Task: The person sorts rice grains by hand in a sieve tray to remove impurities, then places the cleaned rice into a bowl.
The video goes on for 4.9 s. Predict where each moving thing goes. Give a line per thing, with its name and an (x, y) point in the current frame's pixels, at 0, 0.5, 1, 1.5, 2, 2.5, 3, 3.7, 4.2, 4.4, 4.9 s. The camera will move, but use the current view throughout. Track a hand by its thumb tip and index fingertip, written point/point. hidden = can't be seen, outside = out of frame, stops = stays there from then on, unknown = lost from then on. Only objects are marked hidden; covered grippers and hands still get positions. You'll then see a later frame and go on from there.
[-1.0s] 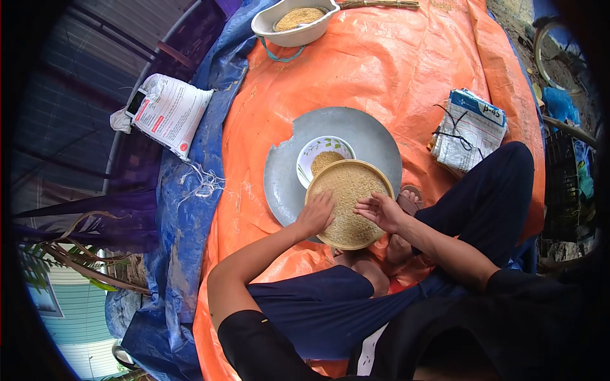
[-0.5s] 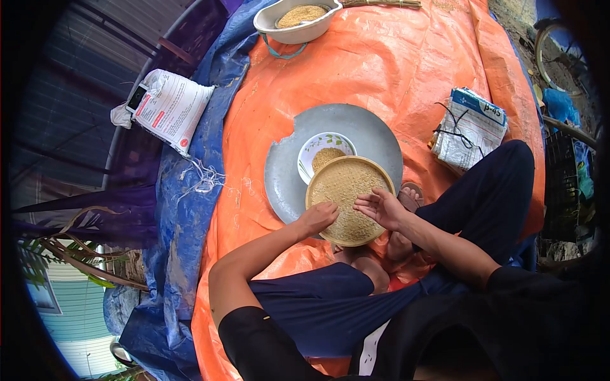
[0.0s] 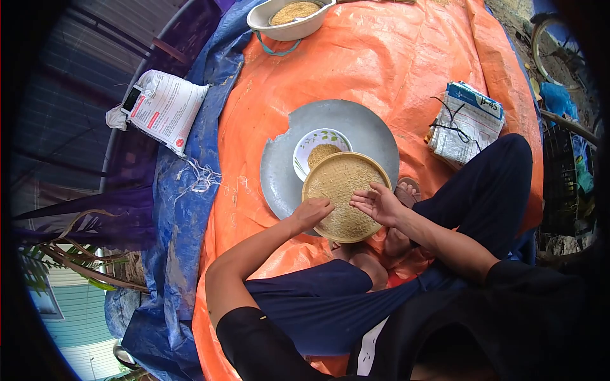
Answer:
left hand: (325, 213)/(328, 209) (326, 211)/(330, 207) (329, 209)/(332, 190) (331, 219)/(339, 201) (327, 219)/(335, 211) (327, 220)/(330, 215) (327, 219)/(329, 215) (326, 219)/(327, 215) (323, 214)/(325, 209) stops
right hand: (371, 182)/(354, 193) (372, 182)/(354, 194) (368, 190)/(355, 200) (366, 189)/(354, 200) (365, 191)/(354, 202) stops

